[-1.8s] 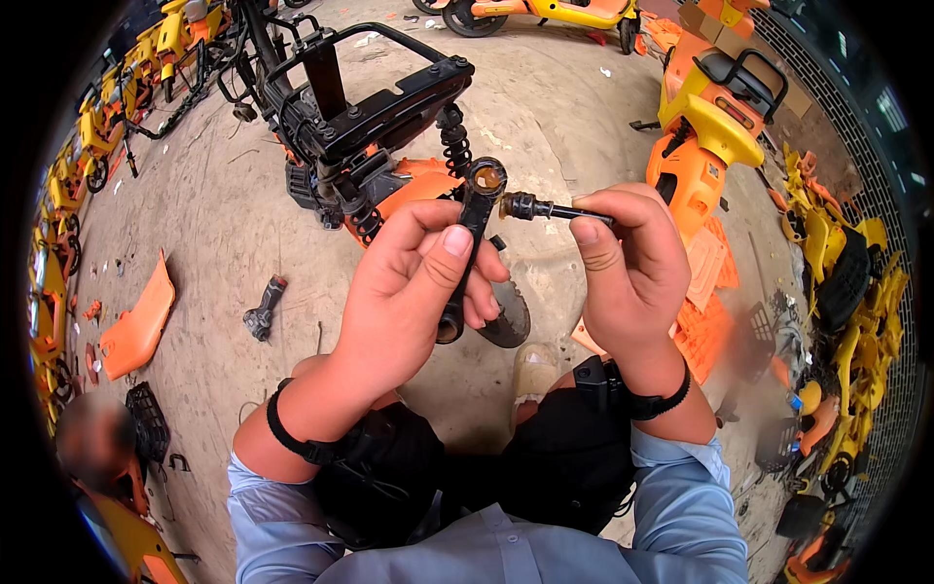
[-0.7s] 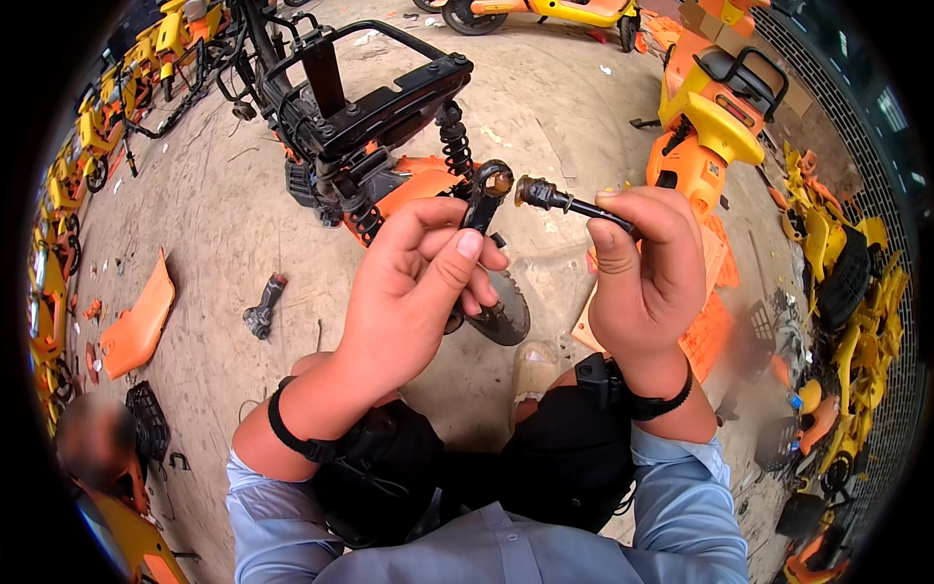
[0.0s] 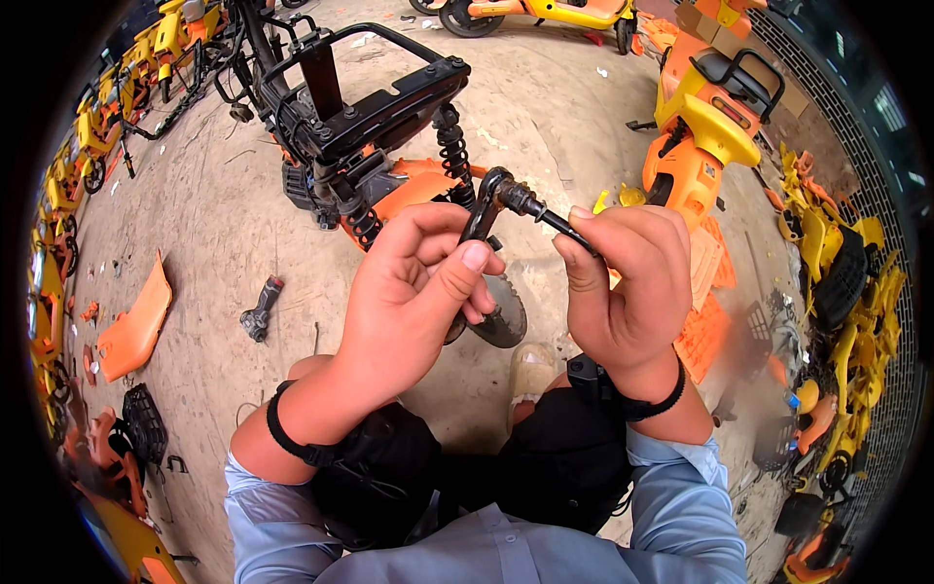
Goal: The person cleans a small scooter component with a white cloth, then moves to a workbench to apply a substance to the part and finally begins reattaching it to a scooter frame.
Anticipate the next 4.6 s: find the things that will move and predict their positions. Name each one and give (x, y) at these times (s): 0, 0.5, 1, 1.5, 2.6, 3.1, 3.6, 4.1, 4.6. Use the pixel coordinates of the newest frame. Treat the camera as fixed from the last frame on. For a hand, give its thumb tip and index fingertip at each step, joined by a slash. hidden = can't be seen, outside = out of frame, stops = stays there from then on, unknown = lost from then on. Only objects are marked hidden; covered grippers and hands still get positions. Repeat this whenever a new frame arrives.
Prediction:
black metal crank arm: (473, 242) (465, 236) (461, 232) (457, 229) (452, 221) (457, 222) stops
black metal spindle with threaded head: (550, 218) (543, 213) (537, 211) (533, 206) (526, 201) stops
left hand: (477, 249)/(474, 223) (475, 249)/(465, 217) (477, 250)/(461, 210) (467, 242)/(454, 209) (457, 231)/(448, 206) (460, 232)/(454, 209) (463, 239)/(448, 205) (462, 237)/(448, 208) (464, 234)/(456, 212)
right hand: (554, 238)/(579, 218) (551, 234)/(574, 218) (566, 212)/(552, 264) (538, 225)/(556, 226) (539, 225)/(556, 208) (557, 212)/(550, 228) (559, 206)/(543, 227) (565, 208)/(543, 239) (531, 226)/(543, 219)

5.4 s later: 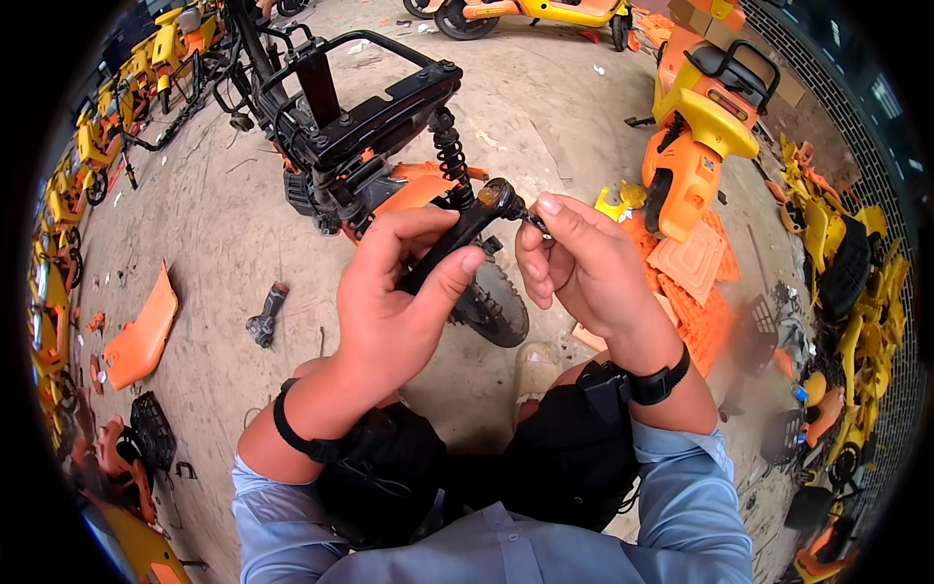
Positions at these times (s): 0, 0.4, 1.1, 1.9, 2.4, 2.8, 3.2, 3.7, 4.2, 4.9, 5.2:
black metal crank arm: (448, 245) (443, 225) (449, 226) (445, 234) (446, 231) (445, 227) (444, 221) (438, 232) (437, 232) (445, 231) (445, 229)
black metal spindle with threaded head: (525, 216) (514, 202) (515, 204) (516, 207) (518, 205) (514, 206) (515, 214) (549, 201) (547, 209) (529, 212) (549, 205)
left hand: (474, 258)/(448, 221) (456, 238)/(439, 210) (456, 234)/(446, 213) (466, 249)/(445, 216) (460, 239)/(444, 212) unknown
right hand: (548, 198)/(532, 240) (542, 195)/(524, 206) (521, 210)/(513, 228) (543, 195)/(519, 221) (526, 219)/(527, 215) (524, 218)/(518, 214) (525, 219)/(516, 217) (554, 213)/(544, 203) (545, 226)/(556, 208) (540, 221)/(531, 218) (575, 201)/(544, 221)

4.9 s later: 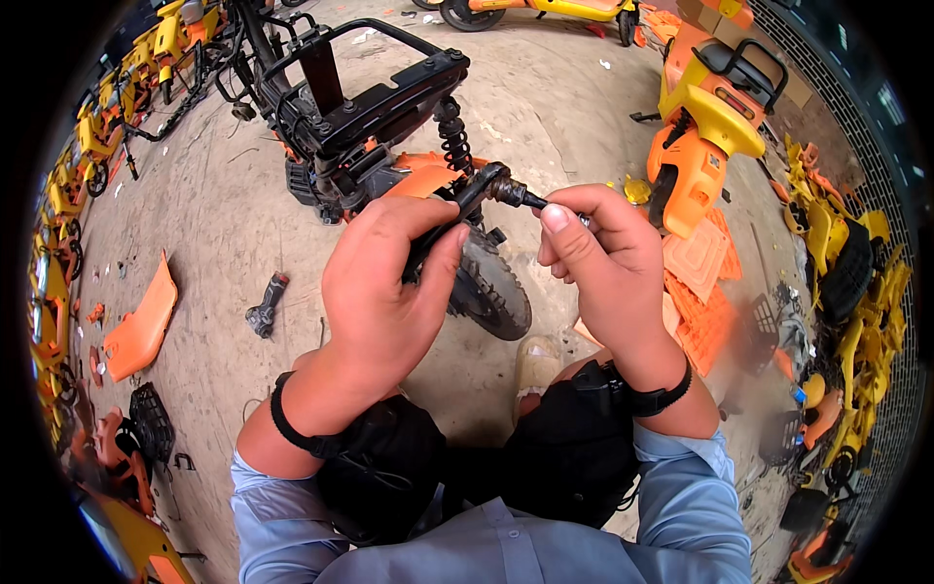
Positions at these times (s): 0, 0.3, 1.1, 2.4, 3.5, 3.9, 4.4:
black metal crank arm: (451, 220) (452, 219) (454, 228) (479, 234) (459, 226) (452, 214) (449, 210)
black metal spindle with threaded head: (539, 203) (559, 196) (556, 192) (561, 203) (550, 212) (532, 223) (526, 210)
left hand: (459, 233)/(447, 213) (457, 231)/(444, 207) (441, 209)/(467, 198) (481, 252)/(474, 210) (471, 239)/(456, 209) (460, 232)/(457, 213) (447, 234)/(454, 218)
right hand: (550, 213)/(540, 210) (586, 193)/(553, 213) (582, 187)/(549, 221) (558, 206)/(577, 227) (551, 226)/(564, 223) (526, 236)/(547, 229) (555, 200)/(523, 236)

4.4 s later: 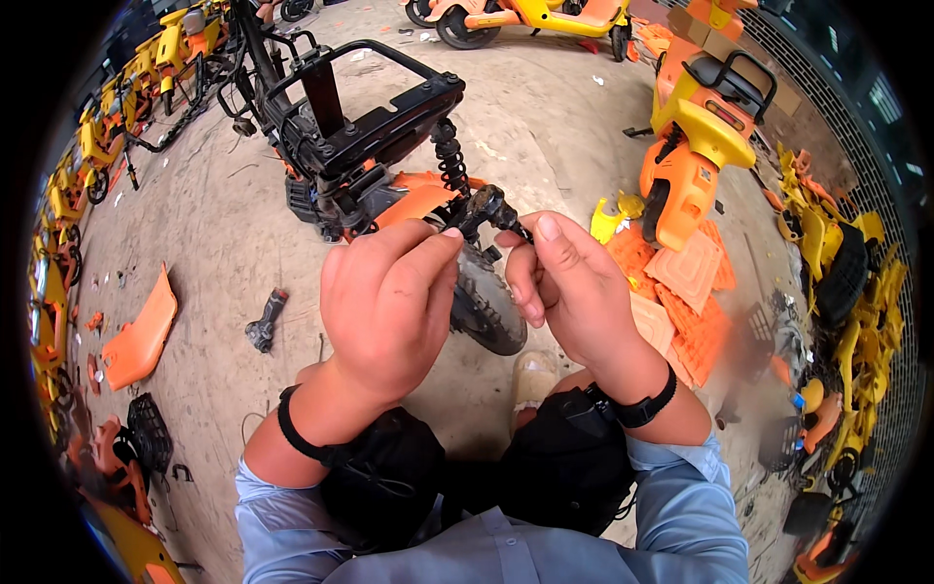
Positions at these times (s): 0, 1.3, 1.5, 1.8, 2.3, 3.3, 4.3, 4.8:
black metal crank arm: (447, 231) (437, 245) (431, 246) (443, 248) (451, 255) (447, 251) (447, 248) (447, 240)
black metal spindle with threaded head: (518, 229) (515, 232) (513, 233) (519, 237) (527, 248) (521, 253) (517, 246) (517, 235)
left hand: (445, 253)/(451, 238) (436, 256)/(429, 245) (434, 254)/(424, 244) (442, 259)/(436, 250) (443, 269)/(440, 260) (468, 260)/(457, 234) (458, 259)/(454, 223) (460, 246)/(458, 218)
right hand: (545, 220)/(515, 254) (533, 240)/(516, 228) (531, 242)/(514, 240) (546, 221)/(518, 249) (547, 222)/(523, 259) (540, 244)/(539, 285) (529, 246)/(519, 279) (526, 231)/(523, 255)

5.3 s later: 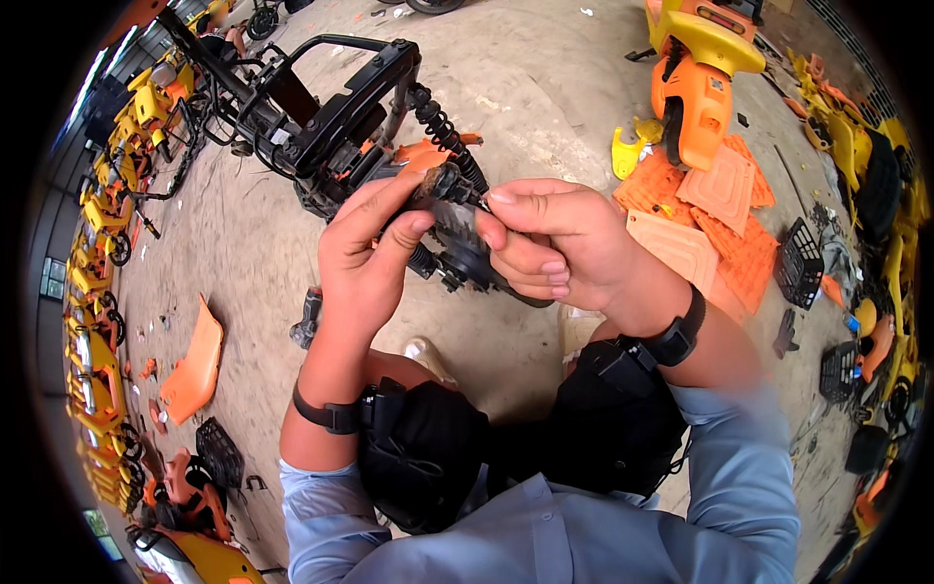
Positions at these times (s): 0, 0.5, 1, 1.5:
black metal crank arm: (406, 210) (414, 206) (441, 203) (447, 203)
black metal spindle with threaded head: (480, 203) (486, 193) (498, 179) (500, 171)
left hand: (426, 208)/(420, 173) (434, 214)/(425, 178) (447, 210)/(446, 182) (447, 206)/(452, 190)
right hand: (493, 184)/(493, 216) (501, 199)/(495, 228) (509, 182)/(508, 214) (503, 175)/(512, 209)

